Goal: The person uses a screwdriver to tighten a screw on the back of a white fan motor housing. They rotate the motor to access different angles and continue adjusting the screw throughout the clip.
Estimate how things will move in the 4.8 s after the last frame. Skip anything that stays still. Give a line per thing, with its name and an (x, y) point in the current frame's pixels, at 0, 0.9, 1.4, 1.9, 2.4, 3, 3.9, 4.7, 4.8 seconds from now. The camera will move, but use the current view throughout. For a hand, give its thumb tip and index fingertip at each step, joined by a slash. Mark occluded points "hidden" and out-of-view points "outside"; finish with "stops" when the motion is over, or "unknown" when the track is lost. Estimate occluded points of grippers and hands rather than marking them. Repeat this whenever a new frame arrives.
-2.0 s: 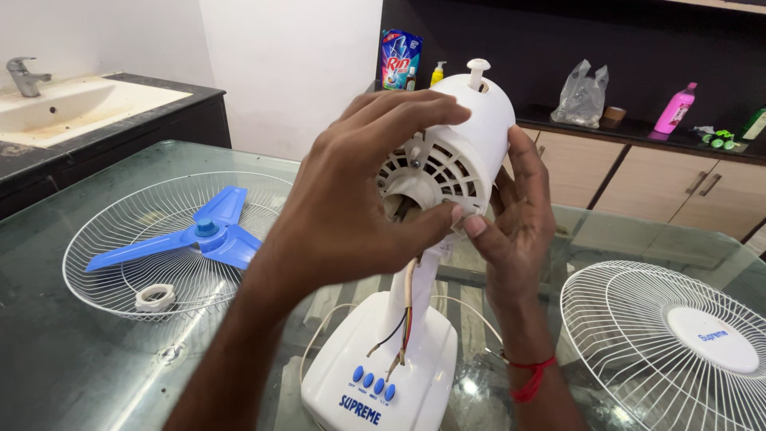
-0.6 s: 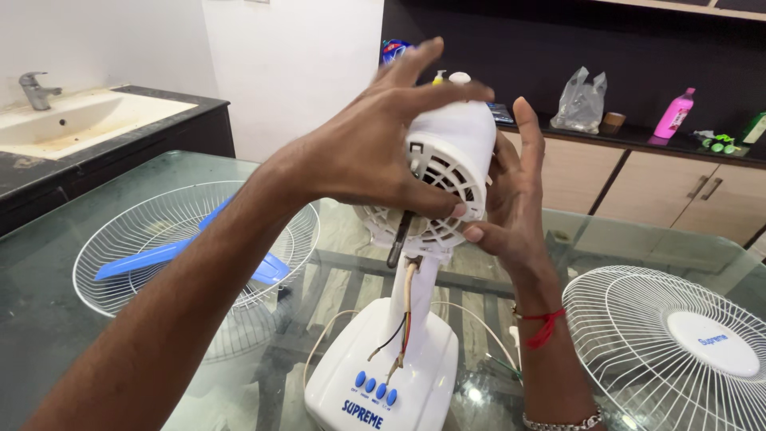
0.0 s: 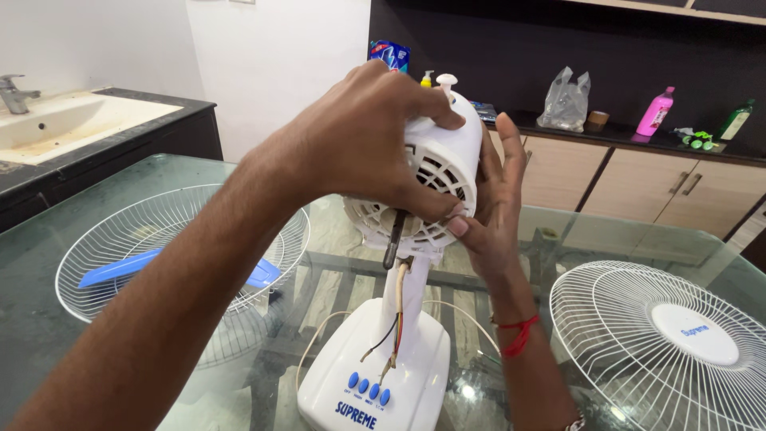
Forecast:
white table fan body with motor housing: (421, 223) (423, 229) (423, 233) (423, 233) (421, 234) (432, 194) (417, 202) (415, 214) (413, 214)
green-handled screwdriver: hidden hidden (532, 377) (532, 377) (532, 377) (532, 377) (532, 377) (526, 372) (525, 359)
left hand: (436, 204)/(445, 116) (447, 221)/(449, 134) (447, 220)/(449, 129) (450, 217)/(446, 132) (448, 215)/(443, 137) (452, 212)/(445, 139) (437, 208)/(398, 124) (379, 181)/(361, 148) (375, 181)/(358, 150)
right hand: (448, 216)/(504, 119) (454, 220)/(489, 154) (455, 218)/(491, 137) (456, 218)/(492, 143) (455, 207)/(491, 162) (470, 221)/(494, 150) (516, 386)/(517, 364) (516, 361)/(509, 348) (513, 344)/(502, 333)

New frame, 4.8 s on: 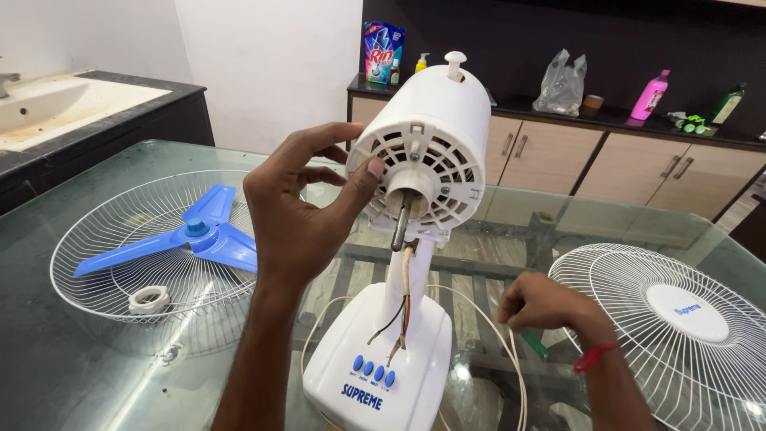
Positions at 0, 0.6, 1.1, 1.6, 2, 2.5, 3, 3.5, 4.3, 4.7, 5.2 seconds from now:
white table fan body with motor housing: (418, 198) (421, 193) (428, 191) (424, 194) (428, 191) (423, 194) (405, 196) (415, 205) (405, 211) (407, 214) (411, 207)
green-handled screwdriver: (530, 341) (591, 213) (579, 203) (504, 101) (470, 90) (466, 87) (438, 114) (395, 117) (413, 132) (426, 121) (414, 113)
left hand: (379, 164)/(361, 132) (376, 167)/(360, 142) (383, 165)/(366, 142) (395, 171)/(367, 146) (397, 174)/(374, 146) (390, 172)/(366, 143) (380, 178)/(346, 144) (393, 202)/(347, 161) (384, 180)/(349, 160) (390, 180)/(359, 164) (389, 181)/(361, 171)
right hand: (512, 328)/(501, 317) (582, 224)/(567, 195) (531, 178)/(551, 162) (440, 178)/(485, 94) (460, 182)/(468, 83) (437, 168)/(468, 69) (414, 168)/(448, 120) (381, 176)/(399, 127) (383, 167)/(419, 129) (387, 159)/(423, 137) (394, 147)/(415, 115)

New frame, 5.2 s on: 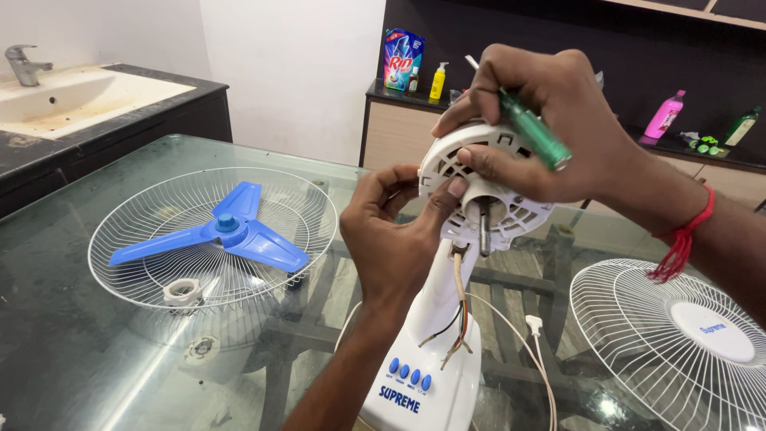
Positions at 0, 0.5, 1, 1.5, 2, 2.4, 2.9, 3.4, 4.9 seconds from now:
white table fan body with motor housing: (479, 210) (483, 210) (488, 213) (483, 205) (483, 205) (487, 200) (481, 199) (485, 190) (483, 191)
green-handled screwdriver: (522, 117) (544, 93) (556, 101) (619, 188) (625, 182) (666, 158) (650, 183) (682, 228) (620, 221)
left hand: (456, 184)/(425, 172) (472, 200)/(425, 187) (465, 194)/(427, 184) (453, 292)/(449, 211) (481, 302)/(477, 244) (499, 298)/(470, 249) (466, 286)/(434, 248) (471, 201)/(441, 170) (485, 220)/(392, 145)
right hand: (470, 150)/(496, 121) (482, 152)/(511, 114) (484, 147)/(515, 123) (529, 162)/(579, 161) (539, 163)/(589, 172) (582, 160)/(628, 156) (575, 166)/(615, 171) (576, 202)/(634, 182) (496, 231)/(605, 194)

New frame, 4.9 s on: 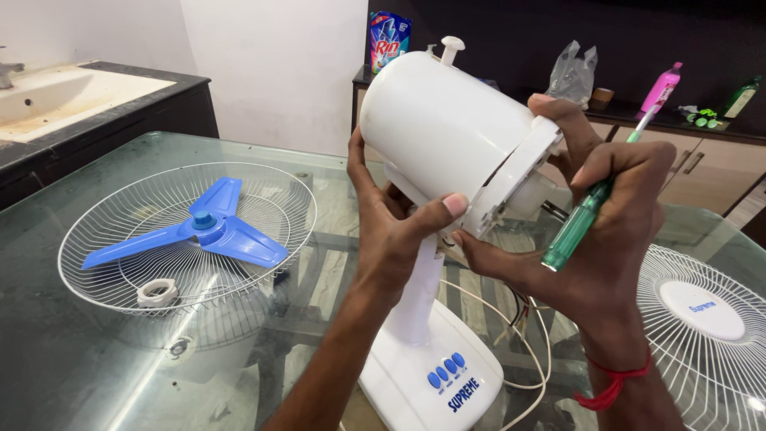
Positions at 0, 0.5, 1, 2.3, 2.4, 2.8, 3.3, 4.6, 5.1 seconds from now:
green-handled screwdriver: (591, 204) (591, 216) (603, 225) (594, 207) (587, 179) (578, 172) (568, 186) (558, 209) (564, 210)
left hand: (453, 208)/(361, 132) (452, 206)/(356, 132) (453, 212)/(346, 123) (483, 220)/(362, 98) (489, 223)/(369, 95) (490, 224)/(366, 90) (493, 232)/(362, 90) (508, 231)/(520, 155) (503, 232)/(527, 162)
right hand: (465, 220)/(574, 175) (472, 226)/(577, 177) (502, 228)/(586, 187) (493, 232)/(582, 127) (507, 217)/(565, 123) (530, 192)/(551, 115) (532, 169)/(529, 140) (529, 175)/(508, 147) (533, 184)/(508, 139)

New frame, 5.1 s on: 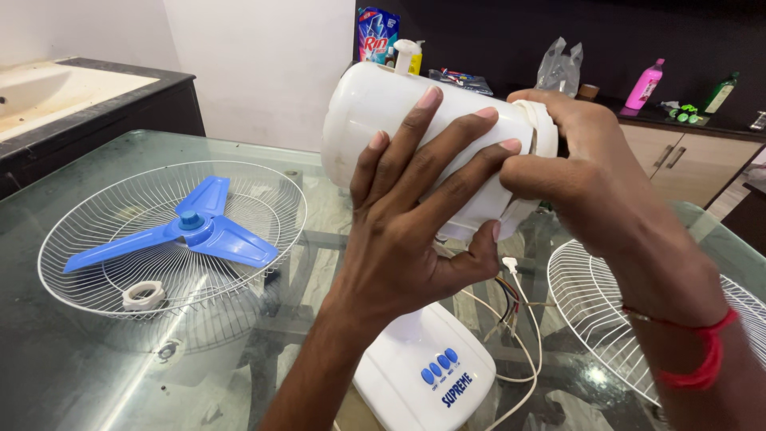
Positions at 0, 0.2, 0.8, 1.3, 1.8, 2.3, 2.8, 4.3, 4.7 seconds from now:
white table fan body with motor housing: (437, 177) (435, 178) (433, 177) (432, 178) (434, 176) (439, 173) (455, 177) (411, 182) (425, 179)
green-handled screwdriver: (546, 201) (548, 202) (548, 202) (548, 172) (557, 183) (573, 196) (577, 207) (571, 203) (536, 180)
left hand: (485, 225)/(508, 153) (490, 221)/(506, 150) (482, 203)/(506, 158) (461, 198)/(491, 160) (493, 239)/(488, 149) (459, 226)/(466, 164) (422, 261)/(362, 136) (399, 283)/(362, 182) (477, 275)/(344, 159)
right hand: (514, 176)/(490, 131) (513, 174)/(486, 136) (514, 180)/(486, 128) (521, 200)/(528, 117) (533, 188)/(526, 127) (555, 149)/(542, 131) (545, 167)/(546, 141) (526, 174)/(538, 127) (492, 181)/(495, 111)

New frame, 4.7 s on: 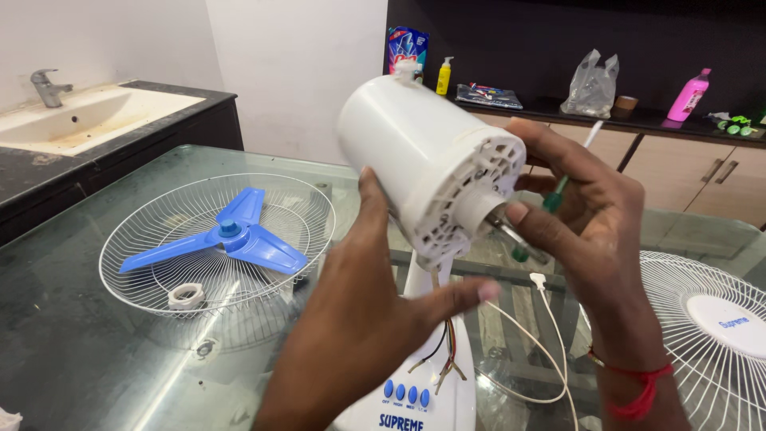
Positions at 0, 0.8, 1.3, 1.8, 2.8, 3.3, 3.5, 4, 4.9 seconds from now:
white table fan body with motor housing: (440, 201) (455, 202) (445, 208) (443, 212) (446, 216) (444, 216) stops
green-handled screwdriver: (552, 204) (575, 213) (654, 231) (580, 223) (541, 258) (539, 253) (539, 248) (582, 214) (524, 155)
left hand: (492, 297)/(363, 180) (429, 232)/(405, 129) (428, 177)/(426, 121) (446, 193)/(453, 85) (447, 190)/(463, 109) (433, 199)/(457, 112) (432, 196)/(456, 113) (432, 199)/(458, 115) (444, 180)/(452, 122)
right hand: (506, 205)/(510, 135) (506, 267)/(564, 126) (636, 199)/(589, 156) (520, 196)/(533, 177) (490, 233)/(513, 219) (490, 205)/(516, 210) (489, 195)/(513, 204) (547, 197)/(579, 175) (480, 171)/(505, 128)

